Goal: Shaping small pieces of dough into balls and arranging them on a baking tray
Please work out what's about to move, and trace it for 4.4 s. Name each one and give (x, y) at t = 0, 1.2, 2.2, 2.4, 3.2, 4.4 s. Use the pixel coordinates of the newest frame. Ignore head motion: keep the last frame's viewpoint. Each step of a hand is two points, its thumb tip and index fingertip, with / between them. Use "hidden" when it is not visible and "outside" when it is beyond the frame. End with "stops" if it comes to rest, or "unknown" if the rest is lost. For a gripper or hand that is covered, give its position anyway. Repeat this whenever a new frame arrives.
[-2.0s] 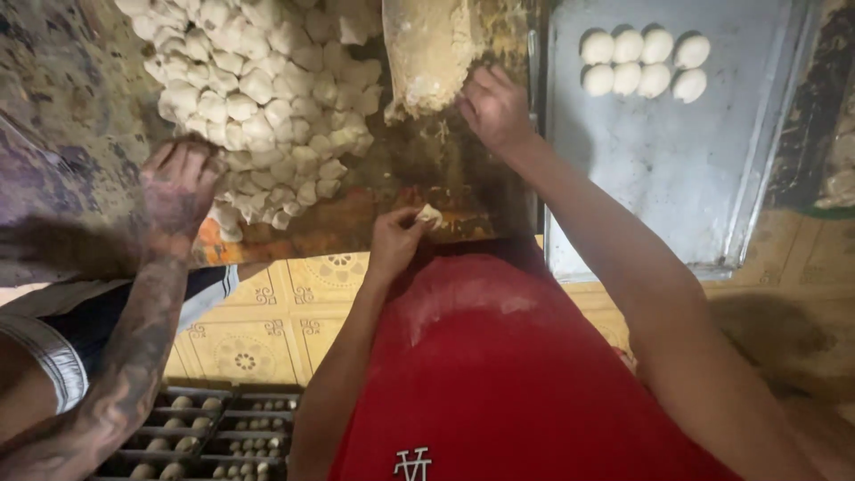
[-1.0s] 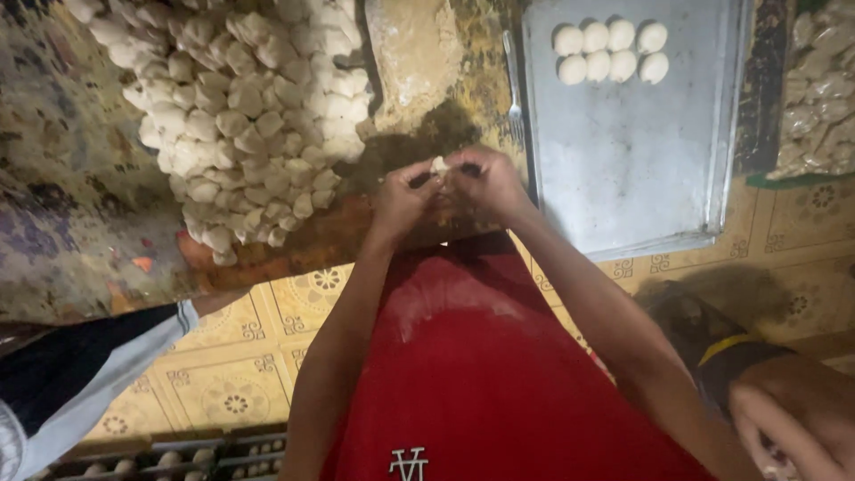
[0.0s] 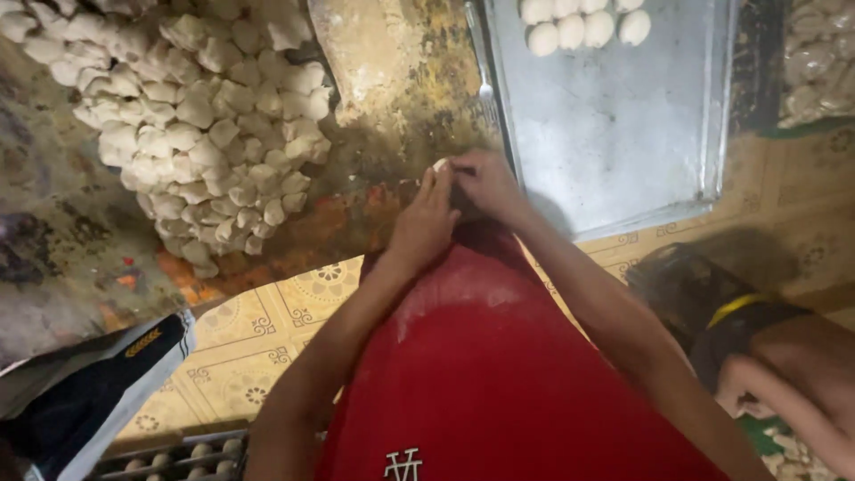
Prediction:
small white dough ball: (442, 167) outside stops
small white dough ball: hidden hidden (373, 238) (388, 214) (394, 167) (443, 172)
left hand: (458, 208)/(448, 162) (451, 188)/(452, 161) (388, 238)/(383, 229) (398, 214)/(395, 204) (408, 175)/(398, 153) (444, 179)/(447, 162)
right hand: (452, 169)/(447, 164) (668, 3)/(652, 2) (378, 94)/(400, 99) (388, 95)/(406, 103) (406, 169)/(399, 153) (448, 171)/(447, 166)

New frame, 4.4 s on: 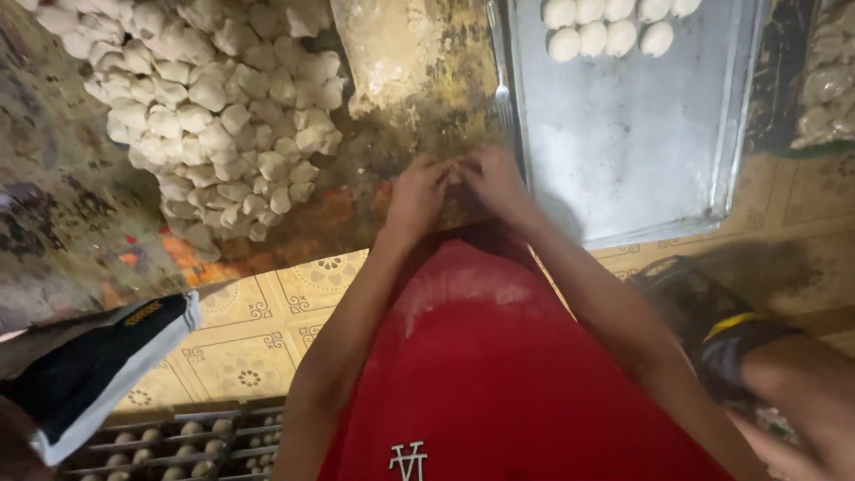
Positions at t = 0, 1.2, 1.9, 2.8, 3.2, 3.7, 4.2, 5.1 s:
small white dough ball: (452, 171) hidden (681, 32) stops
small white dough ball: hidden hidden (312, 165) (413, 143) (417, 162) (433, 161) (456, 173) (622, 54)
left hand: (452, 177)/(456, 161) (443, 177)/(444, 158) (313, 178)/(299, 156) (419, 159)/(412, 146) (424, 181)/(421, 160) (435, 177)/(435, 153) (461, 177)/(461, 157) (443, 191)/(444, 172)
right hand: (456, 170)/(456, 164) (667, 52)/(699, 28) (431, 118)/(426, 99) (434, 137)/(430, 126) (424, 170)/(417, 157) (441, 169)/(434, 163) (454, 171)/(463, 177) (714, 42)/(717, 59)

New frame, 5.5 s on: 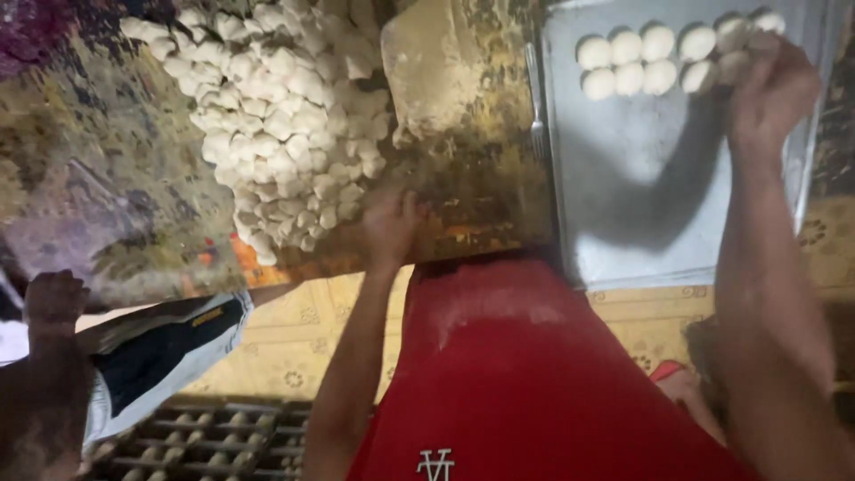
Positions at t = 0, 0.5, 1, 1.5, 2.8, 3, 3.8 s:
small white dough ball: hidden (400, 205) (423, 237) (436, 199) (470, 181) (477, 196) (469, 208)
left hand: (410, 193)/(411, 180) (386, 212)/(384, 215) (416, 244)/(407, 224) (430, 213)/(426, 198) (467, 196)/(468, 172) (472, 199)/(477, 186) (457, 185)/(454, 160)
right hand: (769, 52)/(749, 49) (480, 155)/(479, 145) (454, 95)/(462, 92) (435, 153)/(440, 145) (472, 182)/(471, 178) (483, 199)/(482, 201) (476, 210)/(484, 196)

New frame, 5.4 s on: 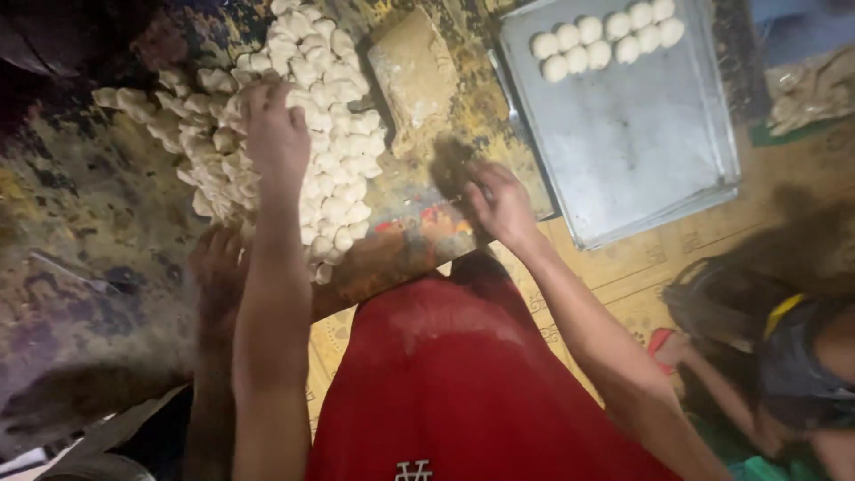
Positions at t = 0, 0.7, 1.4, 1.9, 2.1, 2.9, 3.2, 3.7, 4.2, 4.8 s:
small white dough ball: hidden hidden hidden hidden (430, 226) (418, 228) (409, 231) (416, 217) (430, 191) (446, 188)
large lump of tan filling: (415, 80) (421, 70) (426, 98) stops
left hand: (296, 104)/(288, 82) (333, 84)/(322, 67) (320, 114)/(318, 86) (353, 184)/(332, 169) (437, 222)/(425, 209) (425, 235)/(418, 226) (417, 235)/(411, 227) (421, 214)/(413, 208) (430, 196)/(423, 189) (451, 202)/(445, 185)
right hand: (471, 184)/(469, 165) (464, 101)/(458, 75) (484, 160)/(483, 137) (497, 155)/(496, 145) (487, 129)/(485, 106) (455, 207)/(457, 201) (435, 184)/(440, 178) (427, 187)/(428, 185) (457, 200)/(441, 195) (448, 195)/(446, 179)

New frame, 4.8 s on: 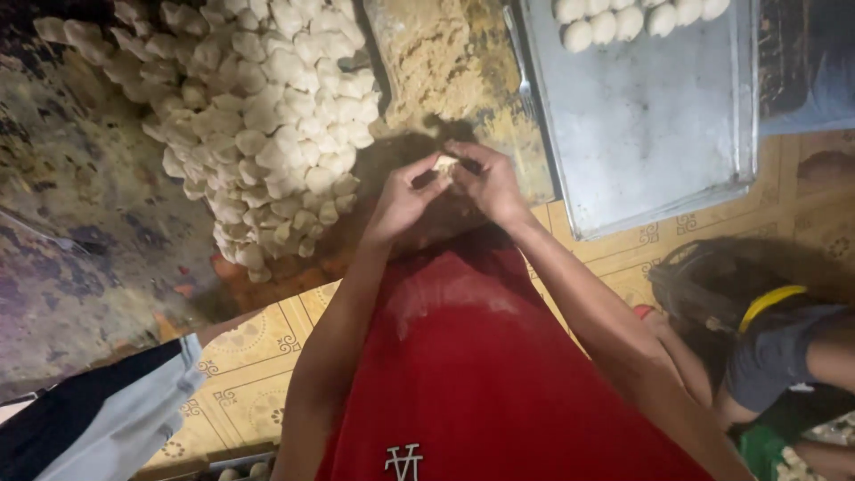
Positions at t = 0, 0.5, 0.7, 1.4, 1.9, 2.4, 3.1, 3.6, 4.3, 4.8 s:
small white dough ball: (445, 166) (462, 189) (466, 190) (491, 175) (602, 95) stops
small white dough ball: hidden hidden hidden hidden hidden hidden (434, 190) (429, 155) (437, 152) (477, 157)
left hand: (449, 181)/(443, 161) (470, 182)/(473, 170) (474, 181)/(477, 169) (468, 170)/(469, 146) (431, 166)/(441, 154) (315, 100)/(315, 98) (445, 192)/(438, 183) (435, 156)/(426, 146) (446, 156)/(437, 147) (483, 161)/(479, 143)
right hand: (446, 175)/(445, 157) (483, 184)/(480, 178) (479, 181)/(478, 173) (521, 169)/(524, 159) (605, 111)/(620, 85) (484, 146)/(485, 133) (463, 132)/(468, 131) (458, 193)/(441, 168) (463, 189)/(458, 172) (491, 160)/(487, 148)

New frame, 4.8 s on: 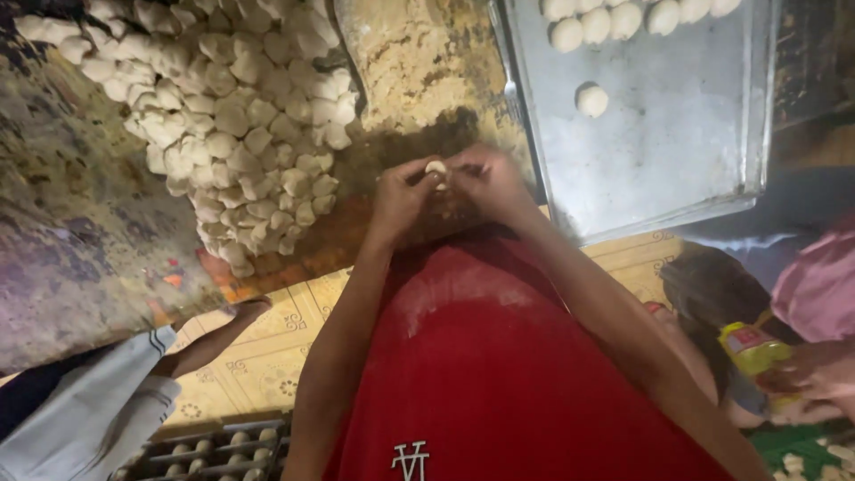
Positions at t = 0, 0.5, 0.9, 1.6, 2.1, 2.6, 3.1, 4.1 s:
small white dough ball: (436, 171) (436, 185) (447, 199) (537, 162) (593, 129) (573, 127) stops
small white dough ball: hidden hidden hidden hidden hidden hidden (305, 158) (384, 232)
left hand: (441, 177)/(438, 157) (437, 193)/(441, 178) (442, 211)/(448, 189) (451, 192)/(460, 168) (427, 203)/(435, 187) (297, 185)/(300, 167) (316, 155)/(311, 149) (387, 239)/(392, 227)
right hand: (447, 176)/(444, 164) (436, 201)/(431, 191) (442, 200)/(441, 190) (545, 171)/(549, 161) (606, 138)/(610, 122) (559, 122)/(565, 95) (457, 140)/(458, 130) (425, 127)/(428, 131)

